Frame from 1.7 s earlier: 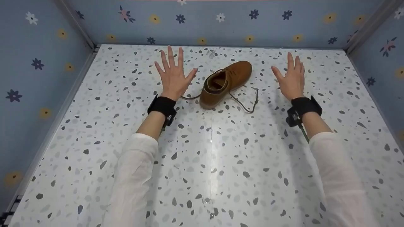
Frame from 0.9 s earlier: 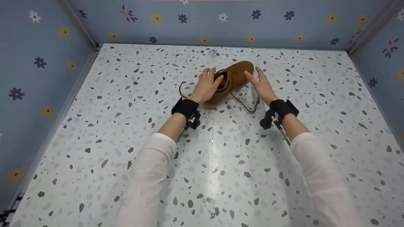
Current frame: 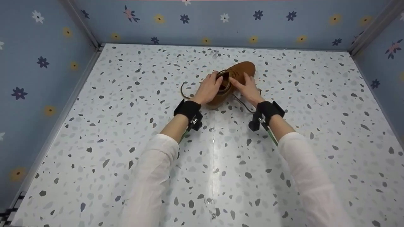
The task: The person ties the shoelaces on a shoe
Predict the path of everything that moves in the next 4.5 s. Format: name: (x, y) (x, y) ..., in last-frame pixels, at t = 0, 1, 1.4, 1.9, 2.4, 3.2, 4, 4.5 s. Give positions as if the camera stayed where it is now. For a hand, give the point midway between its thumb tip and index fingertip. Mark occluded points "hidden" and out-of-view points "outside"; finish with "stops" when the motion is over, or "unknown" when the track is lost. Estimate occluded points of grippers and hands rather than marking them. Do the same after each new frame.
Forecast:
brown suede shoe: (230, 83) (229, 85) (230, 88) (230, 91) (230, 95) (230, 101) (231, 105) (231, 108)
brown shoelace: (234, 75) (233, 76) (233, 77) (232, 80) (232, 84) (231, 89) (231, 94) (232, 96)
left hand: (215, 71) (215, 79) (216, 82) (217, 87) (217, 92) (218, 98) (219, 104) (219, 108)
right hand: (234, 74) (233, 76) (233, 79) (234, 83) (234, 87) (235, 92) (236, 97) (236, 100)

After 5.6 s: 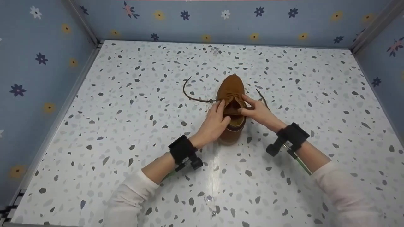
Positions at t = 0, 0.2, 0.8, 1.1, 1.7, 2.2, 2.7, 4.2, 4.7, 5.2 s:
brown shoelace: (232, 96) (232, 96) (232, 95) (232, 94) (233, 93) (233, 93) (233, 93) (235, 92) (236, 91) (236, 88)
left hand: (221, 105) (222, 102) (223, 90) (225, 88) (226, 86) (226, 86) (225, 86) (224, 85) (223, 83) (226, 83)
right hand: (236, 100) (236, 100) (237, 100) (238, 100) (245, 99) (248, 109) (243, 111) (246, 87) (244, 83) (240, 79)

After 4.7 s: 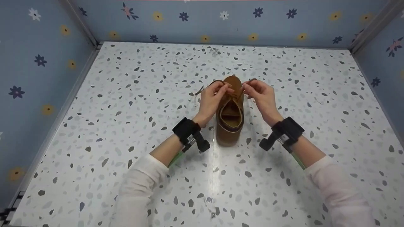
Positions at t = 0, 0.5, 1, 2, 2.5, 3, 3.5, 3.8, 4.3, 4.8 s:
brown shoelace: (235, 91) (235, 88) (236, 85) (236, 79) (237, 77) (235, 76) (226, 74) (234, 83) stops
left hand: (223, 84) (226, 84) (229, 84) (234, 85) (235, 87) (236, 88) (236, 90) (235, 89) stops
right hand: (243, 84) (240, 80) (236, 77) (231, 72) (230, 70) (221, 65) (214, 62) (220, 64) (228, 70) (227, 77)

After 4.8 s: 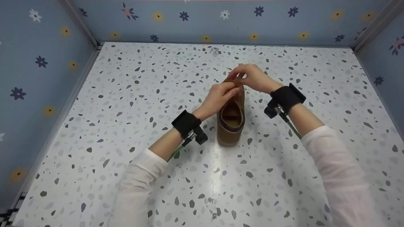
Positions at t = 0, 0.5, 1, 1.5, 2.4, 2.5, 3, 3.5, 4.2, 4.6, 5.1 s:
brown shoelace: (235, 83) (235, 84) (236, 84) (237, 82) (240, 77) (241, 77) (243, 80) (245, 81) (245, 81) (245, 82) (244, 86)
right hand: (227, 77) (226, 82) (227, 82) (231, 76) (240, 66) (241, 67) (250, 67) (257, 67) (260, 68) (263, 71) (264, 78)

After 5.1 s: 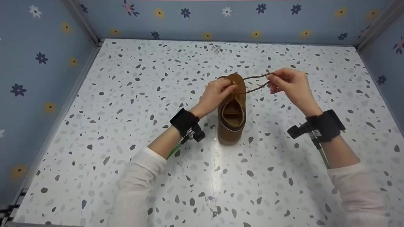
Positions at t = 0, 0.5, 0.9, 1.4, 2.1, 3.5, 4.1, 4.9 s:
brown shoelace: (246, 84) (245, 86) (243, 86) (242, 86) (239, 90) stops
right hand: (266, 76) (261, 81) (256, 84) (250, 88) (243, 92) (229, 95) (234, 97) (244, 91)

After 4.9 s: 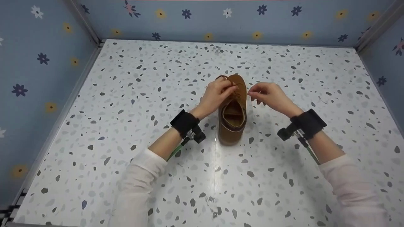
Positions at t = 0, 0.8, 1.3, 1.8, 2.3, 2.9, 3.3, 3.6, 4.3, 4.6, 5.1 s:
right hand: (245, 92) (234, 89) (234, 93) (234, 95) (236, 90) (240, 76) (238, 82) (237, 86) (246, 84) (251, 84) (256, 85)

